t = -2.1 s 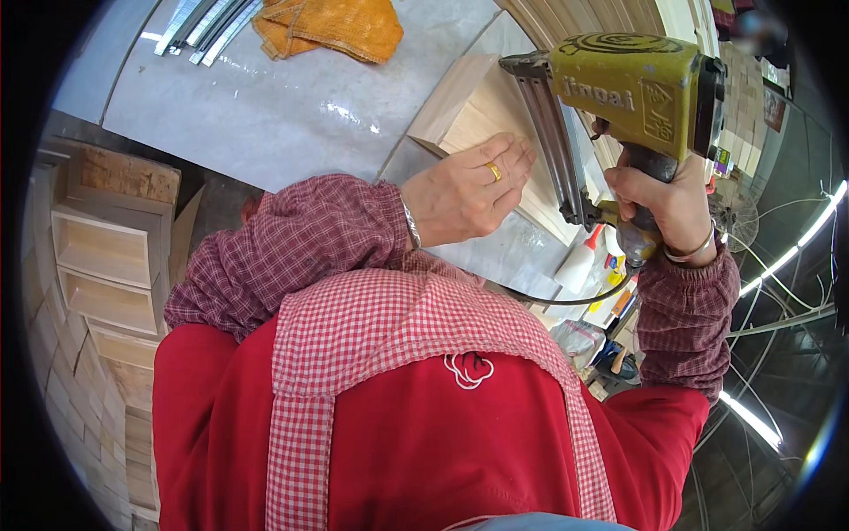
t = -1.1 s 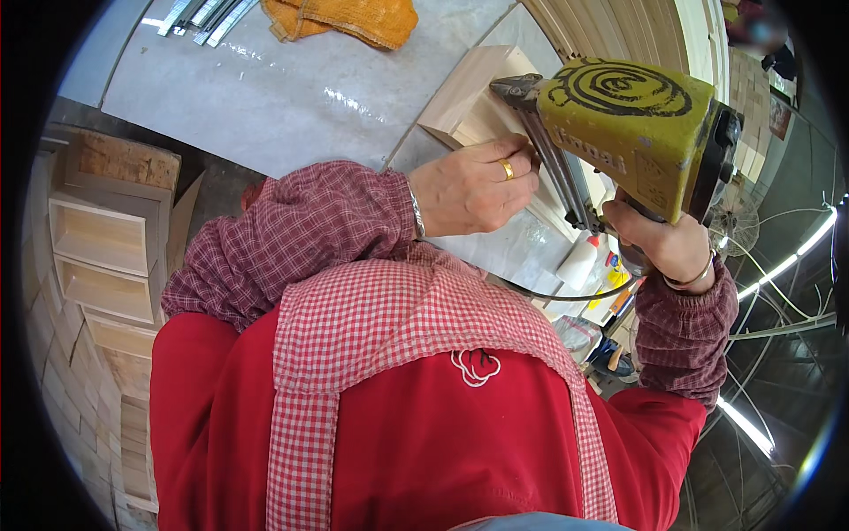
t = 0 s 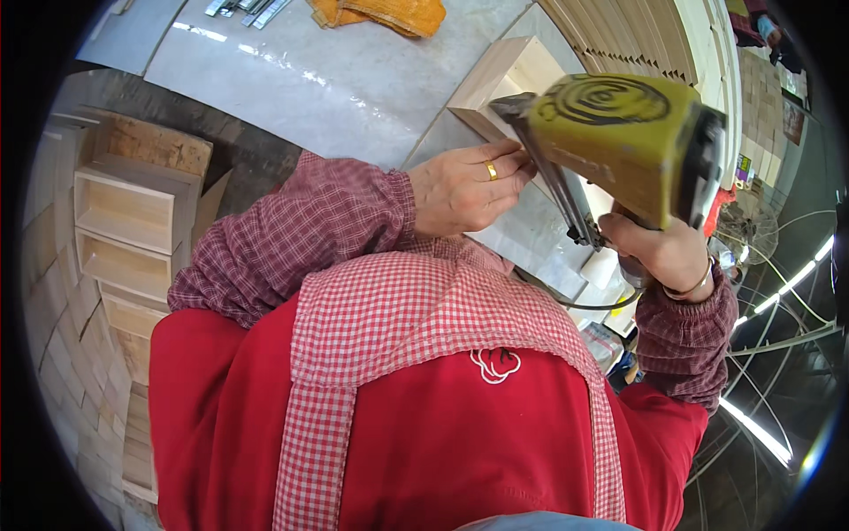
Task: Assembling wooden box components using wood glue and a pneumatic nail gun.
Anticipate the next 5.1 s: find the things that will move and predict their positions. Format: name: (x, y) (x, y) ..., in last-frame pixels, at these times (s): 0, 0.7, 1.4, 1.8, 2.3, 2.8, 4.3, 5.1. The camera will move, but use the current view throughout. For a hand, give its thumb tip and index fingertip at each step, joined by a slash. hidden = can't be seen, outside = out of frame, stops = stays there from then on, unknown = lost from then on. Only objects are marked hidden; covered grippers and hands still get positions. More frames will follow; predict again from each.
yellow-green pneumatic nail gun: (613, 153) (626, 286) (620, 254) (631, 255) stops
wooden box with bottom panel: (511, 93) (565, 142) (750, 228) (653, 83) (170, 341) (142, 308) (144, 282) hidden
left hand: (508, 188)/(527, 179) (516, 122)/(565, 98) (590, 29)/(619, 59) (501, 42)/(541, 50) (199, 230)/(172, 201) (162, 296)/(155, 294) (163, 275)/(156, 275) unknown
right hand: (611, 229)/(615, 191) (610, 298)/(618, 297) (611, 260)/(629, 261) (579, 201)/(598, 131) (400, 227)/(366, 138) (481, 171)/(474, 121) (488, 182)/(479, 150) (622, 200)/(619, 179)

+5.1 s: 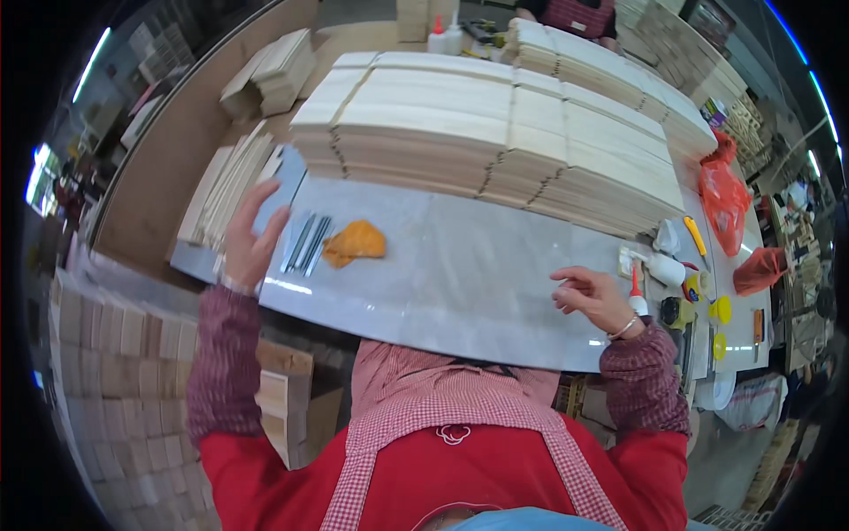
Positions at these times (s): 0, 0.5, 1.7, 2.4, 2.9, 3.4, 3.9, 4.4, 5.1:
grooved wooden strip that folds into a frame: (497, 73) (521, 76) (495, 166) (500, 264) (477, 259) (474, 241) (472, 239) (467, 240) (480, 244)
left hand: (283, 217)/(276, 192) (455, 73)/(453, 55) (320, 138)/(335, 141) (297, 235)/(302, 235) (330, 249)/(326, 248) (405, 255)/(391, 233) (414, 254)/(411, 210) (429, 257)/(427, 212) (435, 261)/(432, 212)
right hand: (560, 293)/(552, 279) (657, 172)/(645, 169) (665, 232)/(658, 229) (622, 267)/(626, 258) (591, 231)/(597, 200) (527, 237)/(517, 192) (504, 261)/(496, 209) unknown

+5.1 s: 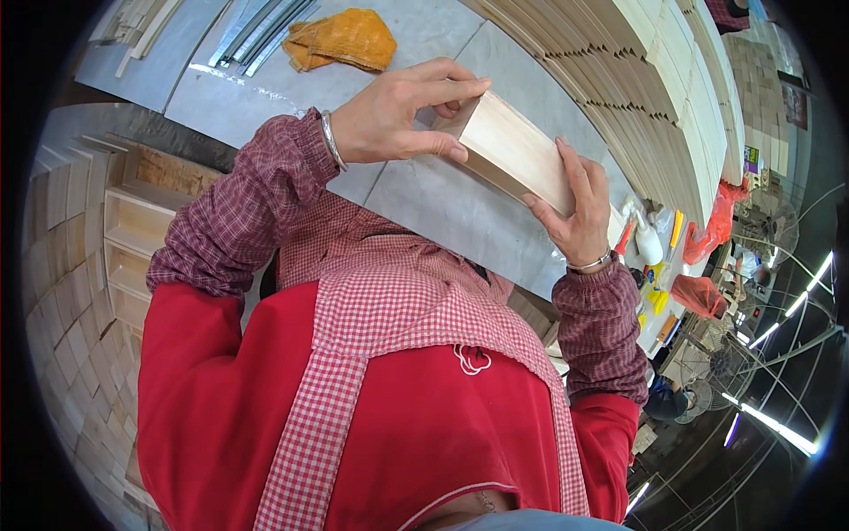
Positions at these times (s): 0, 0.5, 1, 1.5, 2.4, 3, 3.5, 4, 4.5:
yellow-green pneumatic nail gun: (637, 279) (637, 279) (635, 282) (633, 286) (627, 290) (699, 235) (625, 145) (626, 148) (621, 193)
grooved wooden strip that folds into a frame: (511, 150) (512, 153) (512, 150) (536, 168) (526, 170) (539, 171) (531, 163) (524, 159) (516, 155)
right hand: (526, 197)/(559, 143) (525, 199)/(558, 144) (524, 198)/(558, 144) (624, 285)/(642, 277) (621, 314)/(634, 312) (669, 289)/(677, 267) (616, 231)/(627, 233) (612, 234)/(620, 231) (610, 281)/(614, 234)

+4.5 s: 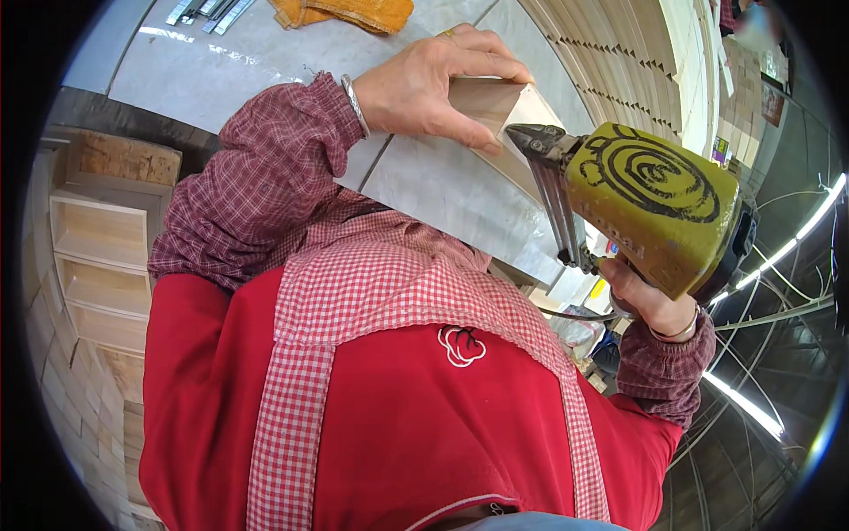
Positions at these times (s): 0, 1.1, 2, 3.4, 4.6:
yellow-green pneumatic nail gun: (637, 206) (633, 238) (633, 288) (594, 246) (604, 248)
grooved wooden strip that folds into a frame: (511, 133) (532, 141) (537, 138) (498, 133) (498, 133)
left hand: (475, 137)/(525, 87) (482, 134)/(525, 92) (478, 99)/(502, 45) (360, 67)/(378, 46) (397, 31)/(399, 19)
right hand: (608, 275)/(615, 232) (600, 284)/(601, 278) (615, 296)/(614, 297) (574, 259)/(592, 256) (584, 234)/(591, 231)

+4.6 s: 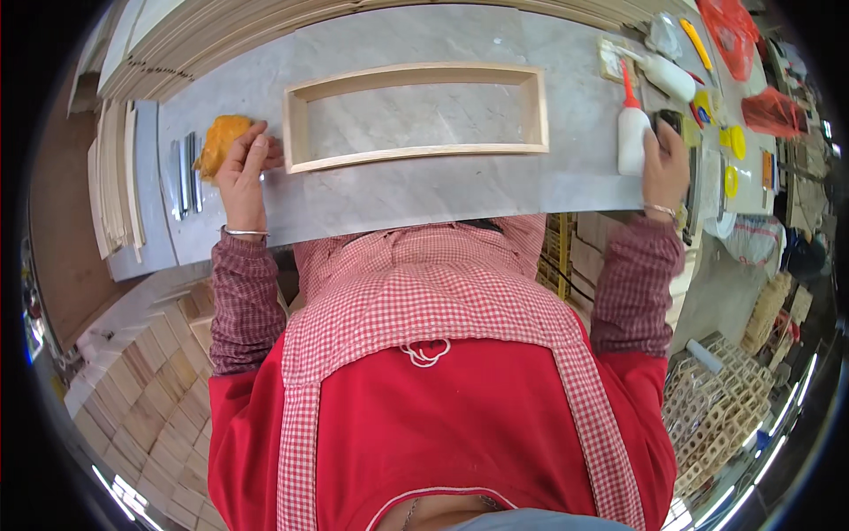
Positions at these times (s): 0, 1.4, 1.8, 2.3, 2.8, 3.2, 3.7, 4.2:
white glue bottle with red nozzle: (633, 135) (431, 86) (419, 92) (414, 59) (416, 20) (479, 24) (590, 66) (656, 109)
left hand: (262, 138)/(267, 124) (276, 155)/(277, 144) (279, 156)/(278, 145) (280, 157)/(279, 147) (281, 158)/(280, 147) (280, 159)/(279, 147) (276, 161)/(276, 148) (273, 162)/(270, 148)
right hand: (642, 134)/(653, 124) (458, 59)/(473, 46) (443, 71)/(462, 39) (440, 40)/(459, 9) outside (510, 8)/outside (619, 61)/(630, 45) (678, 113)/(687, 101)

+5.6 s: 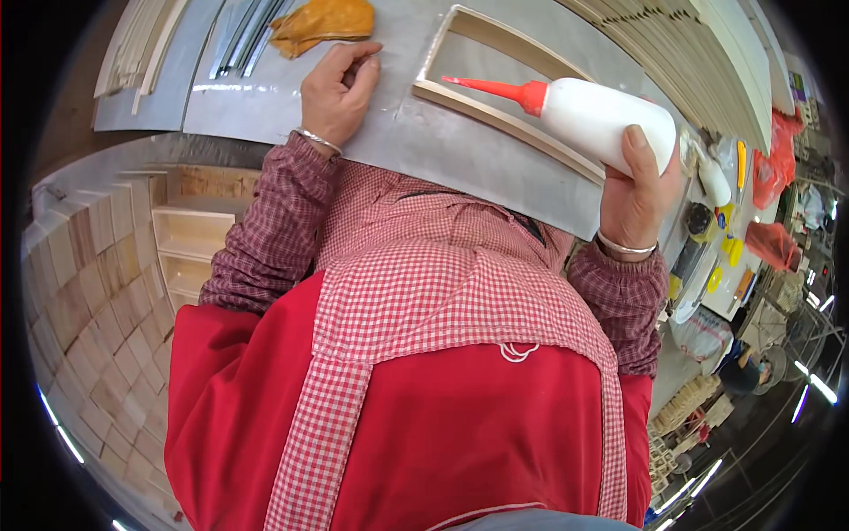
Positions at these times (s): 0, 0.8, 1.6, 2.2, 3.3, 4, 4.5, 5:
white glue bottle with red nozzle: (597, 121) hidden (676, 257) (675, 176) (592, 91) (600, 130) (598, 165) (653, 200)
orange cloth: (324, 23) (324, 23) (324, 23) (308, 11) (415, 48) outside (602, 18) outside
left hand: (376, 63)/(378, 50) (372, 62)/(376, 48) (352, 61)/(358, 44) (297, 16)/outside outside/(435, 14) outside outside outside

